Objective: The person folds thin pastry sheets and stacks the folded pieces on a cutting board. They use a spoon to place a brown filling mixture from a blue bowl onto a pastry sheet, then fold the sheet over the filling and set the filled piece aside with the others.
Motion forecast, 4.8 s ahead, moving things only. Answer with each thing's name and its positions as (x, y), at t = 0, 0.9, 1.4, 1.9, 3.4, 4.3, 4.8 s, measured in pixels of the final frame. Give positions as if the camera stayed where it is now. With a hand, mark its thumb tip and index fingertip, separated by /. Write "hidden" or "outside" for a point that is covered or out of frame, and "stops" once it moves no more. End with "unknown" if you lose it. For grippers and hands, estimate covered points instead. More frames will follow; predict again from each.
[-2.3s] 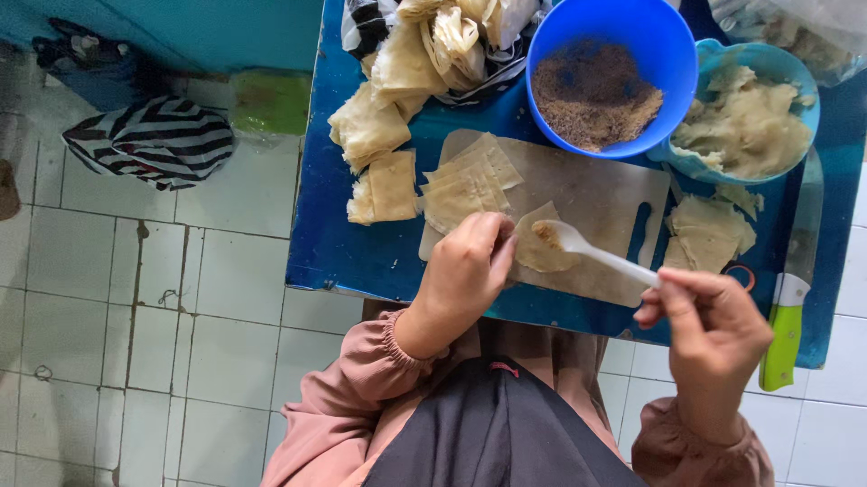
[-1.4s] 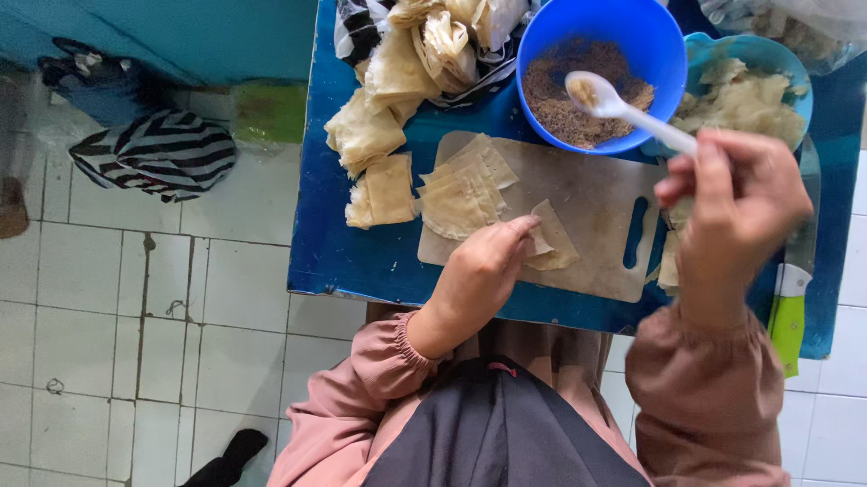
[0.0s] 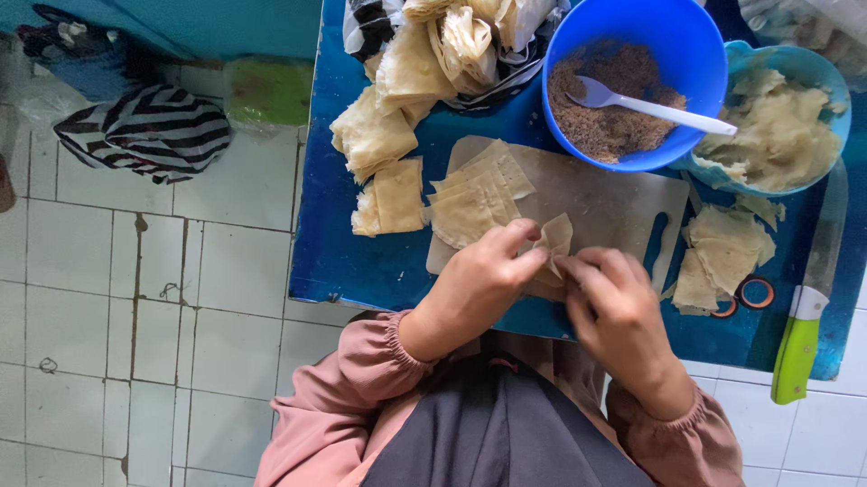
left hand: (526, 271)/(542, 252) (524, 259)/(528, 249) (532, 246)/(533, 233) (525, 292)/(527, 277) (465, 176)/(453, 173) (513, 258)/(502, 246) (516, 250)/(514, 246)
right hand: (567, 284)/(562, 259) (560, 256)/(558, 248) (558, 254)/(565, 246) (553, 285)/(558, 269) (526, 265)/(506, 228) (601, 287)/(595, 259) (555, 284)/(557, 273)

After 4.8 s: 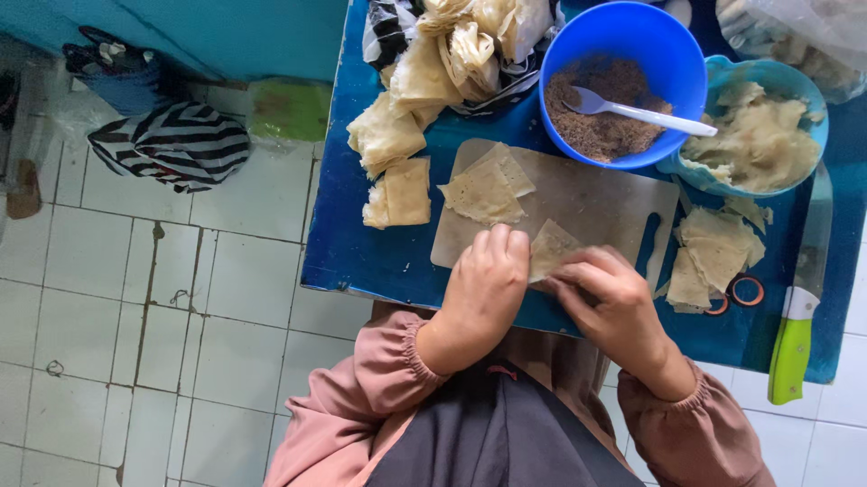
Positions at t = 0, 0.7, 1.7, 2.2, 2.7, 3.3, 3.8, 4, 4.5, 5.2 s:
white plastic spoon: (638, 115) (638, 115) (645, 103) (623, 241) (586, 278) (648, 92) (639, 120) stops
thin pastry sheet: (553, 253) (575, 233) (564, 247) (551, 249) (551, 244) (558, 245) (556, 253) (559, 244) (559, 239) (556, 237)
left hand: (518, 255)/(516, 250) (447, 222)/(457, 190) (540, 244)/(536, 232) (522, 242)/(525, 210) (520, 242)/(527, 205) (538, 244)/(547, 215) (541, 257)/(540, 245) (544, 258)/(541, 243) (534, 264)/(545, 247) (529, 256)/(535, 245)
right hand: (555, 286)/(557, 276) (587, 262)/(587, 247) (719, 105)/(707, 103) (710, 258)/(700, 254) (630, 330)/(633, 323) (670, 163)/(681, 142) (575, 268)/(585, 266) (582, 254)/(588, 241) (566, 273)/(563, 251) (557, 264)/(561, 250)

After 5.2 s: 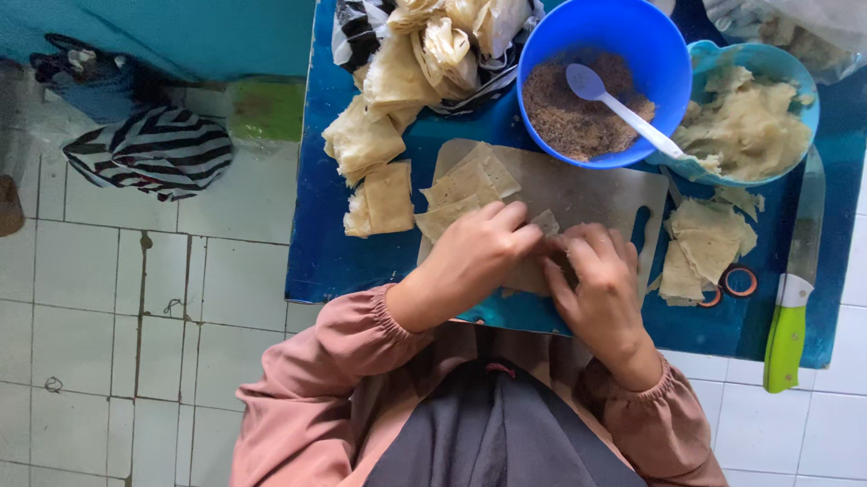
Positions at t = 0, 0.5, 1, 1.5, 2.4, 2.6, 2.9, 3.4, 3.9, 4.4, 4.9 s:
white plastic spoon: (625, 112) (625, 112) (625, 112) (625, 112) (625, 112) (625, 112) (625, 112) (625, 112) (603, 104) (660, 124) (587, 271)
thin pastry sheet: (546, 233) (544, 230) (539, 266) (539, 272) hidden hidden hidden hidden hidden hidden hidden
thin pastry sheet: (446, 221) (446, 221) (446, 221) (446, 221) (446, 221) (467, 227) (525, 242) (557, 248) (550, 246) (540, 248) (538, 247)
left hand: (519, 253)/(525, 241) (527, 236)/(521, 225) (519, 291)/(527, 267) (525, 285)/(533, 245) (458, 184)/(451, 180) (458, 192)/(446, 182) (451, 197)/(447, 192) (524, 243)/(522, 233) (523, 243)/(528, 223) (510, 247)/(514, 220) (511, 249)/(515, 217)
right hand: (549, 259)/(551, 245) (542, 253)/(547, 237) (545, 286)/(547, 268) (549, 286)/(553, 252) (626, 186)/(621, 160) (511, 277)/(492, 248) (570, 290)/(556, 263) (665, 143)/(701, 119) (632, 108)/(630, 104) (743, 156)/(729, 139) (641, 305)/(644, 295)

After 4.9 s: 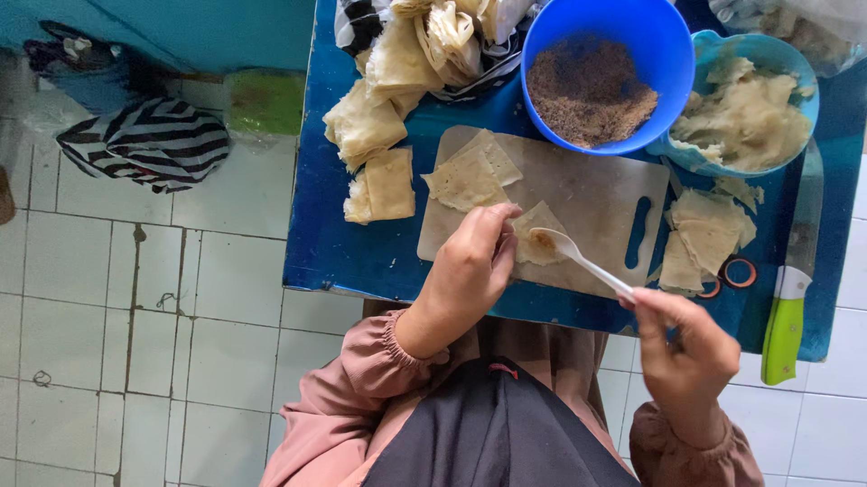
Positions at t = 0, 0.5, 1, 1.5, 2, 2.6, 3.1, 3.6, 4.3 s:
white plastic spoon: (587, 264) (609, 239) (616, 103) stops
left hand: (510, 240)/(515, 208) (525, 247)/(529, 215) (534, 250)/(527, 236) (532, 255)/(528, 230) (525, 279)/(535, 252) (513, 252)/(523, 240) (524, 228)/(510, 218) (514, 276)/(523, 251) (505, 234)/(496, 170)
right hand: (639, 298)/(643, 288) (644, 301)/(646, 296) (584, 245)/(596, 239) (569, 246)/(576, 232) (560, 266)/(559, 251) (549, 258)/(553, 244) (547, 247)/(549, 230) (540, 272)/(543, 255) (545, 251)/(550, 223)

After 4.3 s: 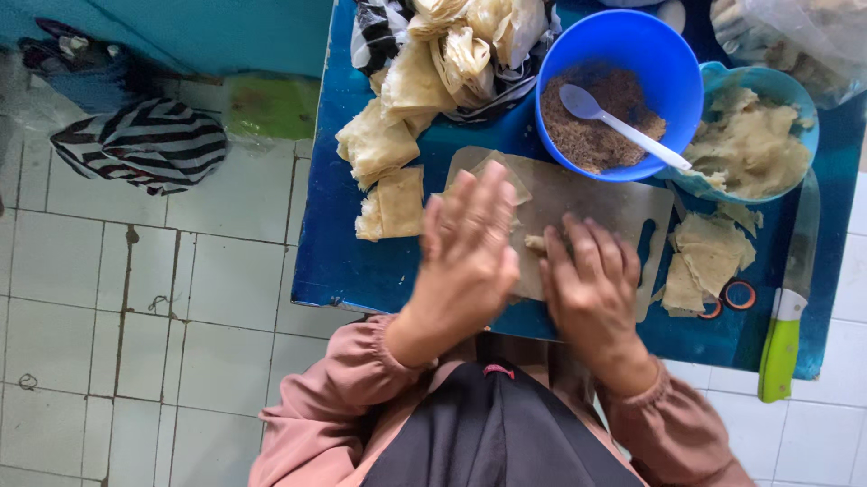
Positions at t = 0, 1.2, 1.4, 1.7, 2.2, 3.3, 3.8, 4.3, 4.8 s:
white plastic spoon: (623, 127) (623, 127) (623, 127) (619, 122) (631, 109) (560, 278) (663, 101) (595, 138) (595, 138)
thin pastry sheet: hidden (541, 233) (565, 250) (570, 248) (574, 247) (534, 246) stops
left hand: (511, 250)/(503, 187) (470, 153)/(461, 148) (472, 188)/(472, 180) (541, 232)/(532, 221) (533, 238)/(535, 231) (504, 250)/(506, 219) (526, 250)/(523, 240) (523, 259)/(515, 252) (521, 268)/(536, 237)
right hand: (548, 266)/(553, 239) (573, 285)/(556, 255) (636, 258)/(638, 223) (653, 140)/(677, 121) (687, 123)/(685, 124) (610, 332)/(605, 323) (699, 175)/(710, 156) (566, 266)/(574, 260) (550, 266)/(554, 251)

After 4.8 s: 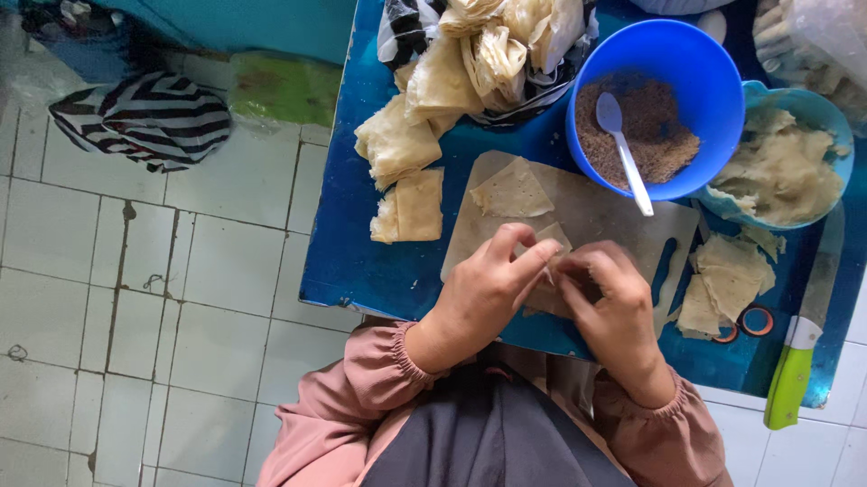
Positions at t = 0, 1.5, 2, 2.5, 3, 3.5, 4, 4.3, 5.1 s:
white plastic spoon: (625, 153) (625, 153) (625, 153) (625, 153) (625, 153) (625, 153) (625, 153) (625, 153) (643, 134)
thin pastry sheet: (512, 191) (512, 191) (512, 191) (512, 191) (512, 191) (512, 191) (513, 185) (539, 215) (608, 261)
left hand: (532, 276)/(551, 246) (525, 256)/(526, 246) (532, 265)/(544, 245) (531, 282)/(539, 256) (500, 225)/(504, 168) (489, 186)/(487, 151) (482, 166)/(485, 161) (521, 211)/(508, 198) (586, 227)/(592, 206)
right hand: (561, 275)/(566, 260) (561, 263)/(563, 252) (550, 275)/(551, 259) (554, 287)/(558, 261) (554, 258)/(560, 222) (866, 106)/outside (545, 232)/(532, 198) (561, 257)/(553, 233) (682, 142)/(675, 135)

